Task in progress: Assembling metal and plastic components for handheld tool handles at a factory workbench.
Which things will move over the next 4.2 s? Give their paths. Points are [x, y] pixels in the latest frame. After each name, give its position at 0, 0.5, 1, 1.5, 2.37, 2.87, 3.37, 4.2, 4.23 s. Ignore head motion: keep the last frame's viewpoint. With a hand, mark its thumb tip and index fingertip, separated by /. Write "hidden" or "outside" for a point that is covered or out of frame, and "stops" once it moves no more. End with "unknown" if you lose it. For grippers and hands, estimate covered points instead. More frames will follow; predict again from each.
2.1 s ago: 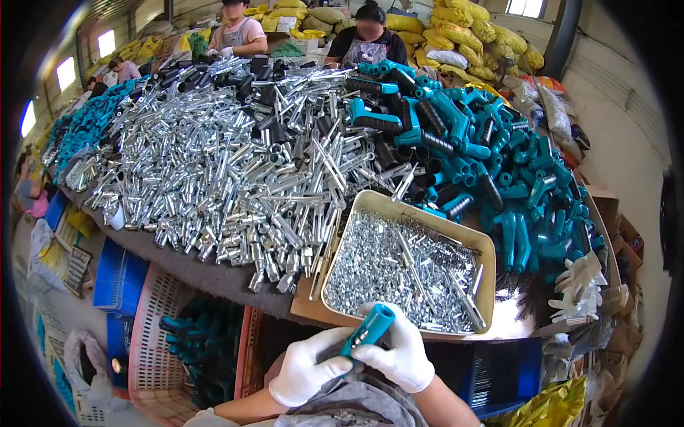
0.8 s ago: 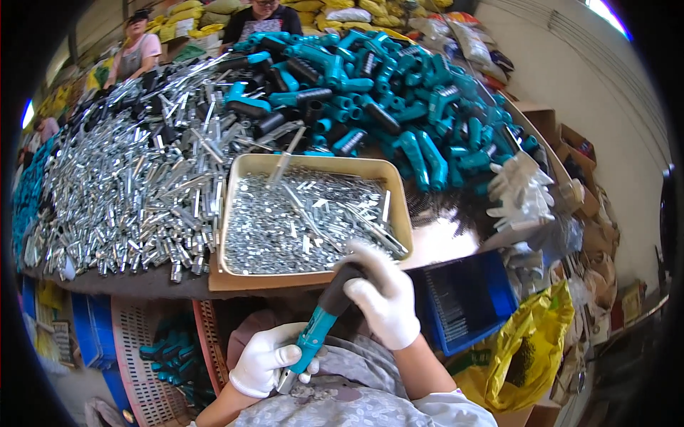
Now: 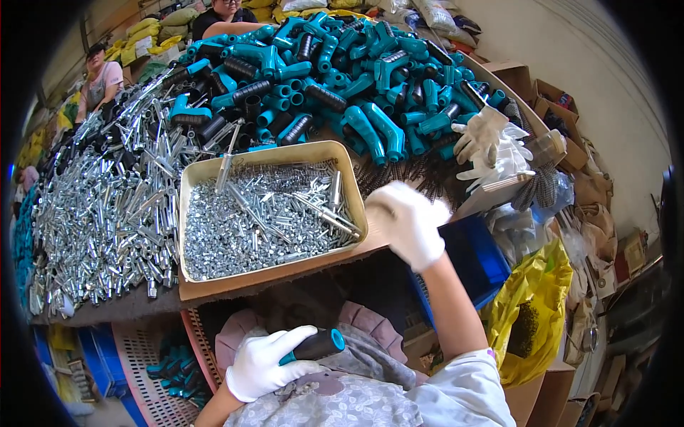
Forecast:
teal tube with metal barrel: [294, 353] [283, 353] [280, 351] [268, 351] [232, 370] [223, 371] [253, 359] stops
black grip sleeve: [316, 345] [306, 341] [304, 339] [288, 336] [244, 356] [234, 356] [266, 350] stops
dark coil spring: hidden [397, 192] [365, 244] [320, 313] [263, 331] [251, 332] [288, 331] [293, 320] [289, 322]
teal pistol-grip handle: [386, 128] [386, 128] [386, 128] [386, 128] [386, 128] [386, 128] [386, 128] [361, 214] [355, 226]
left hand: [321, 373]/[312, 332] [314, 368]/[301, 326] [312, 363]/[296, 321] [303, 360]/[286, 318] [253, 380]/[240, 336] [245, 380]/[230, 339] [278, 375]/[266, 336] [281, 372]/[275, 335] [279, 373]/[274, 337]
right hand: [370, 222]/[369, 215] [402, 198]/[401, 191] [322, 324]/[321, 316] [380, 209]/[389, 206] [190, 284]/[184, 284] [186, 248]/[182, 246] [402, 149]/[406, 148] [331, 214]/[342, 187] [325, 234]/[336, 195]

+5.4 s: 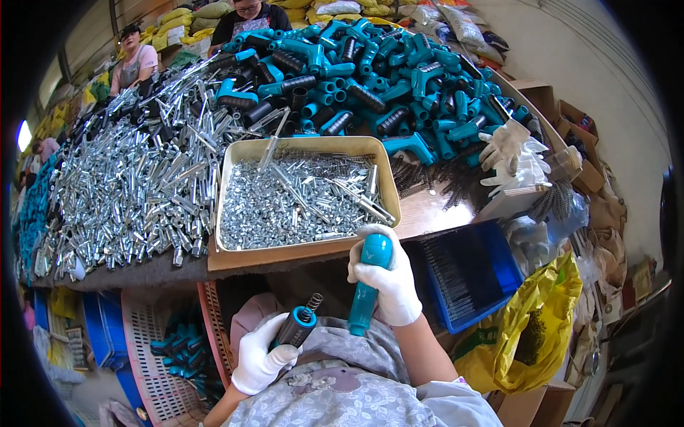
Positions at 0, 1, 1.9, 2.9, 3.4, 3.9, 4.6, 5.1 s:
teal tube with metal barrel: [279, 344] [294, 346] hidden [282, 304] [262, 348] [296, 325] [276, 342] [288, 298]
black grip sleeve: [294, 330] [318, 334] [302, 323] [302, 296] [282, 340] [313, 311] [289, 339] [315, 328]
dark coil spring: [313, 303] [346, 317] hidden hidden hidden hidden hidden hidden
teal pistol-grip handle: [371, 267] [393, 256] [368, 326] [331, 284] [337, 313] [346, 283] [342, 319] [341, 347]
left hand: [295, 351]/[296, 322] [323, 355]/[314, 322] [300, 333]/[307, 304] [302, 320]/[304, 291] [282, 339]/[273, 322] [302, 334]/[297, 320] [272, 339]/[270, 329] [216, 273]/[209, 264]
right hand: [357, 267]/[360, 235] [440, 227]/[392, 217] [363, 347]/[346, 316] [394, 269]/[379, 245] [361, 270]/[328, 263] [356, 278]/[338, 249] [341, 290]/[328, 288] [291, 320]/[294, 314]

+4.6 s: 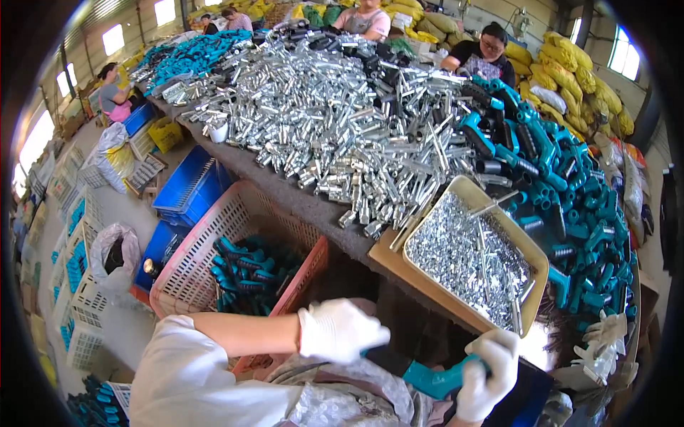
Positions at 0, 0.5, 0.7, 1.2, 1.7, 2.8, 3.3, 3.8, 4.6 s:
teal tube with metal barrel: [366, 350] [407, 327] [403, 346] [391, 349] [400, 380] [418, 340] [426, 355] [406, 370] [400, 365]
black grip sleeve: [389, 361] [405, 364] [396, 373] hidden hidden hidden hidden hidden hidden
teal pistol-grip handle: [447, 378] [407, 391] [395, 390] [441, 392] [438, 395] [461, 399] [476, 399] [468, 399] [469, 398]
silver metal nozzle: hidden hidden [343, 217] [372, 293] [400, 336] [405, 297] [405, 318] [382, 343] [370, 339]
left hand: [364, 346]/[371, 337] [381, 264]/[384, 254] [351, 223]/[348, 211] [372, 300]/[376, 280] [394, 353]/[406, 331] [416, 305]/[418, 291] [412, 331]/[413, 305] [383, 352]/[392, 339] [385, 362]/[384, 341]
right hand: [472, 360]/[467, 352] [399, 346]/[394, 340] [388, 356]/[390, 339] [377, 354]/[395, 324] [394, 375]/[382, 358] [405, 339]/[423, 325] [410, 355]/[427, 337] [392, 374]/[400, 356] [383, 374]/[395, 360]

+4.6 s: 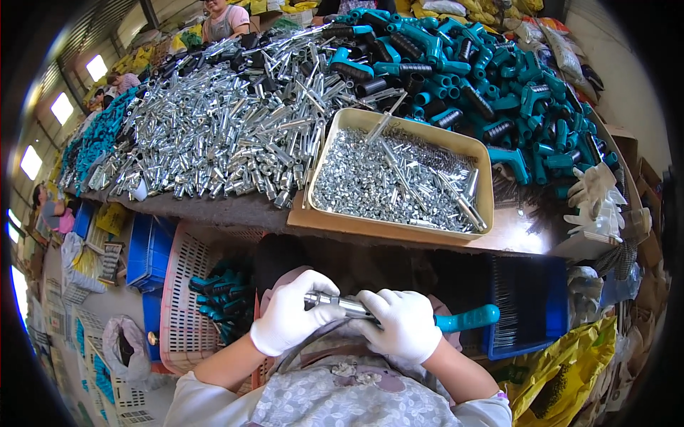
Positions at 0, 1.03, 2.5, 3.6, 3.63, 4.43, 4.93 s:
teal tube with metal barrel: [369, 313] [375, 329] hidden hidden hidden hidden hidden
teal pistol-grip handle: [462, 319] [441, 311] [362, 303] [378, 300] [370, 303] hidden hidden
silver metal nozzle: [323, 300] [356, 325] hidden hidden hidden hidden hidden
left hand: [344, 315]/[334, 296] [328, 329]/[351, 325] [341, 330]/[352, 299] [374, 313]/[365, 302] [372, 314]/[364, 303] [380, 311]/[375, 306] [382, 308]/[377, 305]
right hand: [356, 329]/[364, 310] [364, 338]/[368, 345] [366, 268]/[363, 270] [366, 275]/[366, 275] stops

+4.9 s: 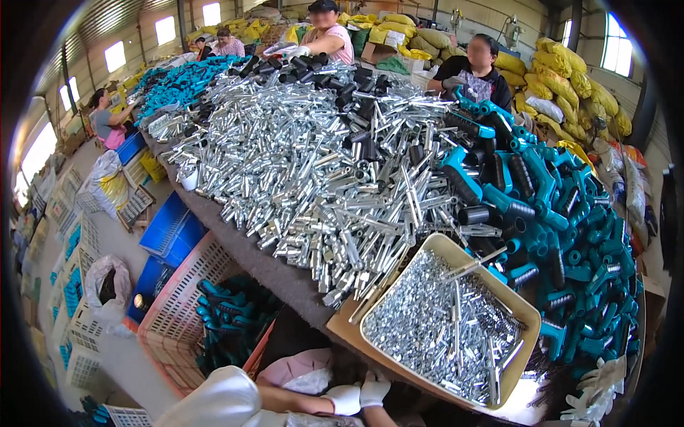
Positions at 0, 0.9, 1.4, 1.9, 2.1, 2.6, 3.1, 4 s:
teal tube with metal barrel: hidden [366, 381] [233, 277] hidden hidden hidden hidden hidden
black grip sleeve: hidden [359, 390] [220, 282] hidden hidden hidden hidden hidden
teal pistol-grip handle: hidden [347, 408] [196, 293] hidden hidden hidden hidden hidden
left hand: [368, 399]/[365, 393] [334, 422]/[349, 395] [206, 308]/[204, 302] [246, 319]/[244, 309] [264, 311]/[265, 301] [316, 279]/[324, 266] [362, 271]/[356, 251] [353, 267]/[351, 254]
right hand: [370, 367]/[372, 362] [397, 352]/[393, 357] [413, 380]/[401, 380] [384, 395]/[375, 390] [409, 399]/[405, 387] [403, 316]/[436, 288] [432, 329]/[455, 300] [426, 336]/[447, 313]

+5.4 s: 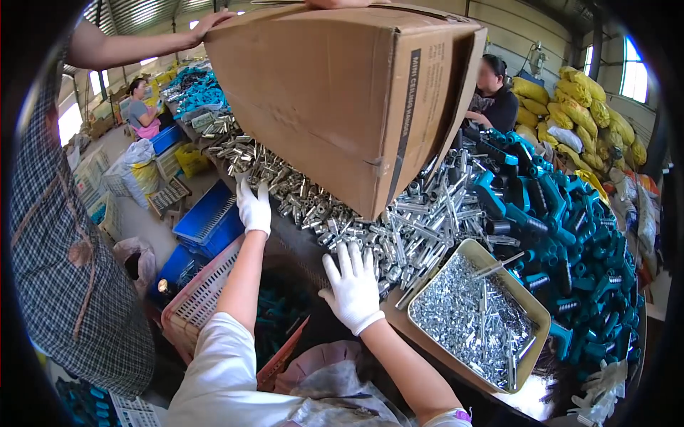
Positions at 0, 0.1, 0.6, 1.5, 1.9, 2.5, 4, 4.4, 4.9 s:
silver metal tube fitting: hidden hidden hidden hidden hidden hidden [259, 194] [251, 180] hidden
left hand: [268, 185]/[246, 179] [270, 178]/[250, 175] [296, 181]/[275, 173] [339, 224]/[342, 211] [287, 210]/[281, 198] [301, 192]/[285, 177] [247, 190]/[249, 191] [243, 184]/[241, 186] [269, 192]/[263, 177]
right hand: [324, 291]/[330, 255] [315, 288]/[317, 253] [319, 282]/[318, 250] [308, 292]/[303, 267] [311, 289]/[306, 263] [319, 285]/[316, 257] stops

